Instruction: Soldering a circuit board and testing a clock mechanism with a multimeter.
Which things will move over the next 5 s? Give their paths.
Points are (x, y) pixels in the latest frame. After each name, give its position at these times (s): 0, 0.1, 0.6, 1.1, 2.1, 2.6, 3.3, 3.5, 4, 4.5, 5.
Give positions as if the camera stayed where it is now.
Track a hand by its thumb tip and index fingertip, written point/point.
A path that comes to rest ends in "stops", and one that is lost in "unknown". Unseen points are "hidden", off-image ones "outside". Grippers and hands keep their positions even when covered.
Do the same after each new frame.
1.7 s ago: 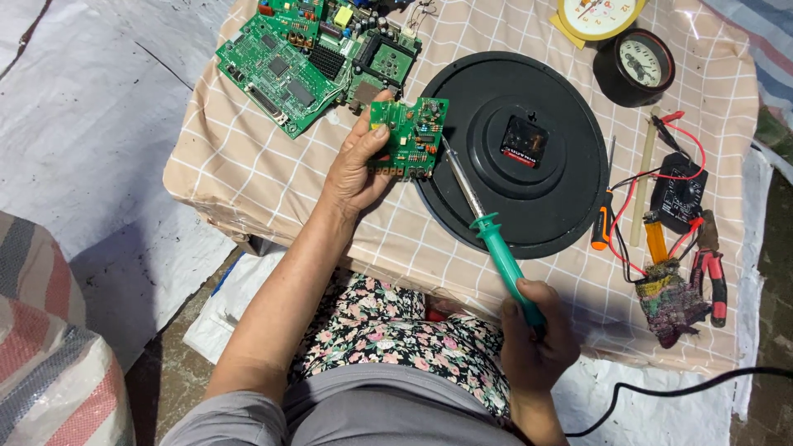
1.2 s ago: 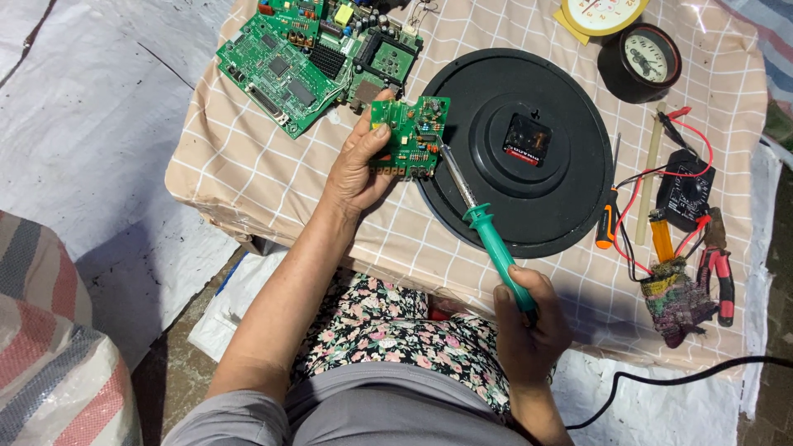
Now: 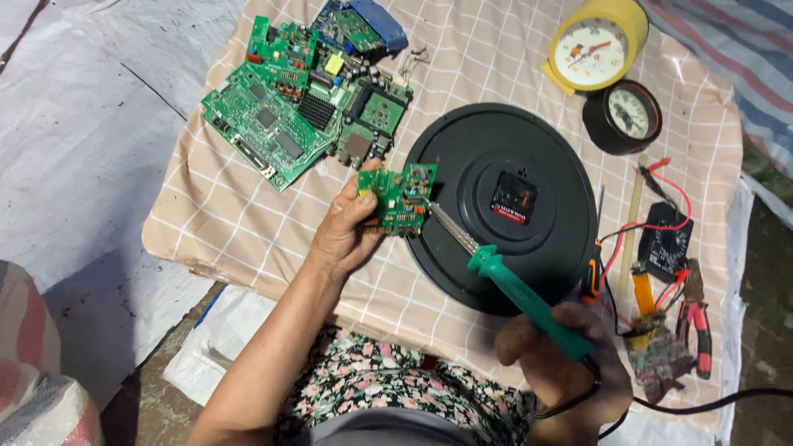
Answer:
small green circuit board with connectors: (396, 199) (393, 196) (386, 192) (382, 190) (383, 191) (382, 190) (381, 184) stops
green-handled soldering iron: (498, 270) (497, 260) (499, 252) (486, 255) (479, 270) (484, 275) (480, 273) stops
left hand: (374, 199)/(379, 164) (371, 198)/(377, 162) (365, 194)/(367, 160) (361, 188)/(359, 158) (361, 191)/(359, 161) (360, 189)/(359, 158) (358, 184)/(357, 153) (359, 186)/(357, 153) (364, 186)/(361, 150) stops
right hand: (600, 353)/(557, 314) (558, 300)/(546, 312) (500, 261)/(508, 242) (478, 256)/(488, 234) (466, 277)/(481, 251) (473, 280)/(488, 259) (470, 280)/(485, 259) stops

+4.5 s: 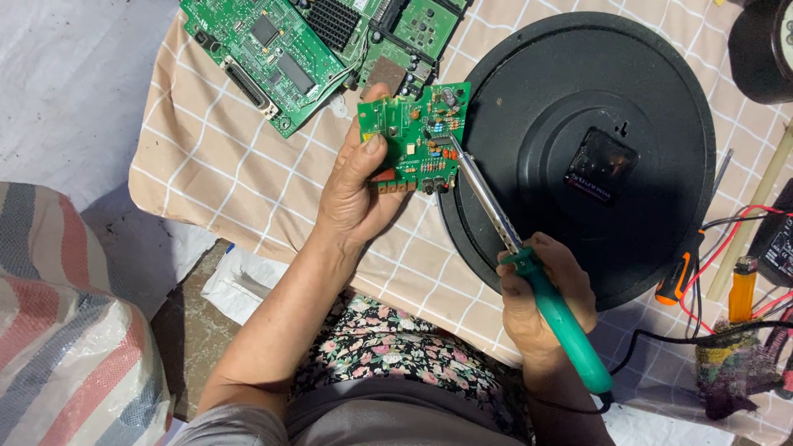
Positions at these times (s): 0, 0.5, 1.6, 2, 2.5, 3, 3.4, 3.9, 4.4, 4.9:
green-handled soldering iron: (528, 266) (526, 262) (514, 260) (571, 285) (697, 311) (647, 321) (639, 309) (634, 300) (628, 316) (527, 282)
right hand: (508, 275)/(538, 246) (509, 270)/(540, 243) (498, 269)/(530, 245) (570, 306)/(576, 268) (698, 316)/(728, 304) (639, 302)/(662, 297) (624, 287)/(644, 285) (626, 279)/(643, 275) (633, 311)/(647, 295) (505, 285)/(533, 262)

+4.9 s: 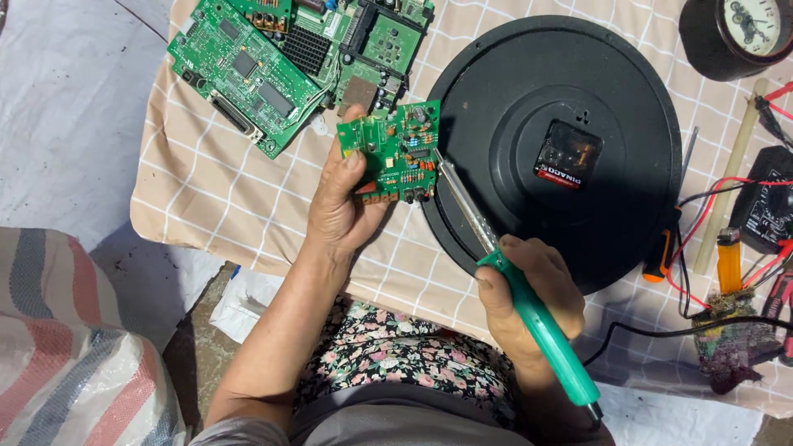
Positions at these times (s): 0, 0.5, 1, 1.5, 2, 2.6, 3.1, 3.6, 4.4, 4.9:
green-handled soldering iron: (506, 270) (502, 271) (612, 311) (615, 285) (605, 272) (536, 293) (508, 267) (505, 268) (606, 300) (608, 283)
right hand: (485, 276)/(510, 251) (478, 267)/(503, 249) (591, 288)/(616, 278) (595, 268)/(620, 264) (586, 254)/(610, 249) (543, 271)/(562, 272) (485, 268)/(511, 247) (483, 269)/(510, 249) (587, 286)/(610, 276) (587, 269)/(612, 258)

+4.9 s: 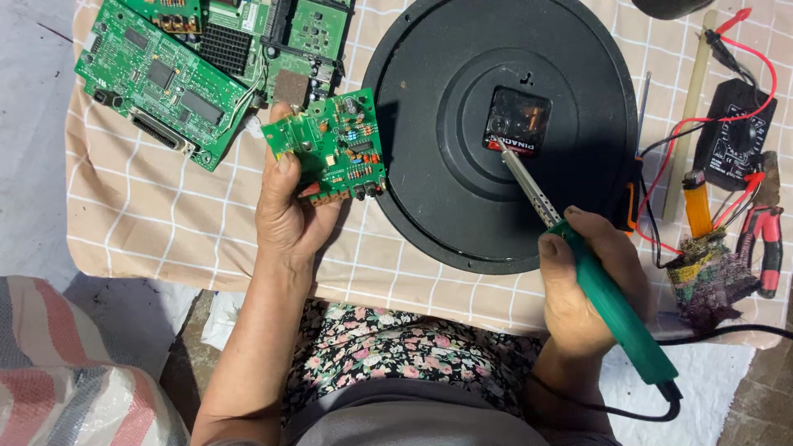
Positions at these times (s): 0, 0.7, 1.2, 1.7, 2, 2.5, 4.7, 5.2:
small green circuit board with connectors: (327, 147) (327, 148) (334, 151) (339, 149) (332, 149) (267, 153) (267, 164) (266, 157)
green-handled soldering iron: (575, 247) (561, 241) (575, 242) (464, 276) (487, 275) (723, 190) (699, 170) (699, 170)
left hand: (293, 161)/(286, 108) (293, 160)/(288, 107) (298, 162)/(296, 108) (301, 162)/(300, 108) (289, 155)/(291, 106) (219, 145)/(208, 112) (248, 155)/(196, 120) (267, 164)/(203, 121)
right hand: (553, 235)/(576, 221) (541, 227)/(562, 213) (559, 233)/(576, 217) (435, 286)/(464, 261) (489, 278)/(506, 263) (690, 184)/(740, 167) unknown

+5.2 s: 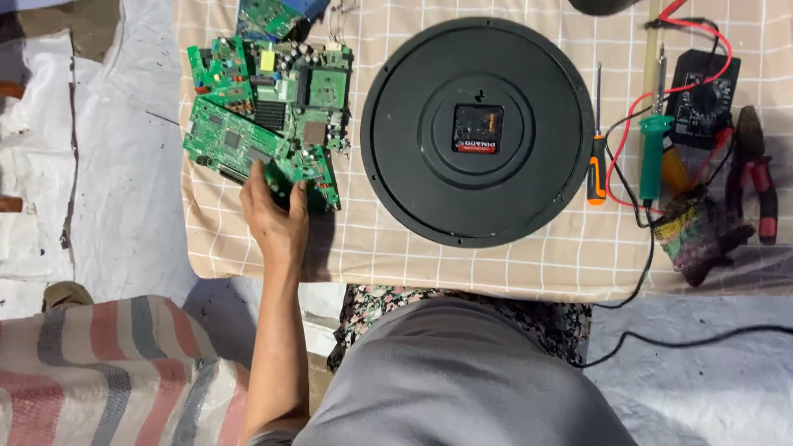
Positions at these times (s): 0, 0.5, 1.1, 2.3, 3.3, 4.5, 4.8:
left hand: (302, 183)/(257, 161) (341, 164)/(326, 143) (424, 137)/(416, 113) outside outside outside outside

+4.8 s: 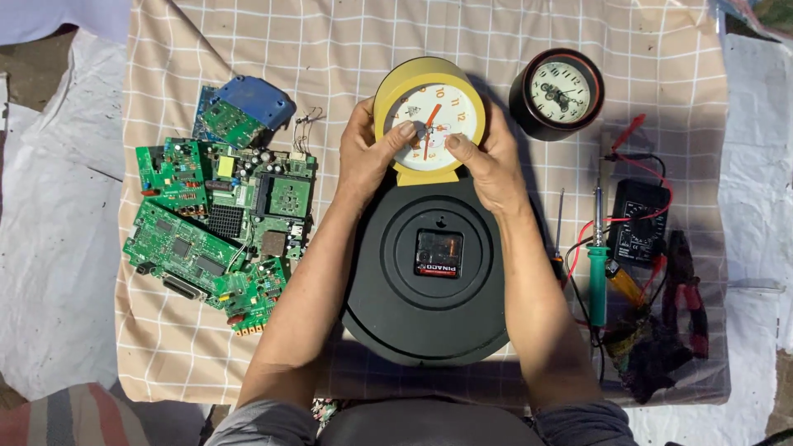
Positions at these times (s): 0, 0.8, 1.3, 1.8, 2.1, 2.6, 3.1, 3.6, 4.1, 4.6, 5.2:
yellow alarm clock: (429, 119) (429, 118) (448, 186) (427, 331) (405, 348) (406, 379) (422, 409) (418, 410) (405, 386) (416, 366) (461, 357)
left hand: (412, 122)/(390, 99) (404, 135)/(381, 89) (409, 198)/(369, 141) (388, 384)/(365, 297) (335, 333)/(407, 290) (316, 336)/(406, 325) (346, 354)/(429, 355) (338, 362)/(424, 356) (318, 354)/(400, 333) (332, 355)/(421, 329) (426, 386)/(401, 289)
right hand: (446, 133)/(470, 89) (448, 142)/(466, 96) (469, 217)/(508, 147) (433, 356)/(485, 317) (396, 392)/(420, 383) (449, 419)/(459, 410) (404, 433)/(429, 383) (415, 418)/(434, 374) outside (391, 420)/(422, 399) (454, 403)/(500, 359)

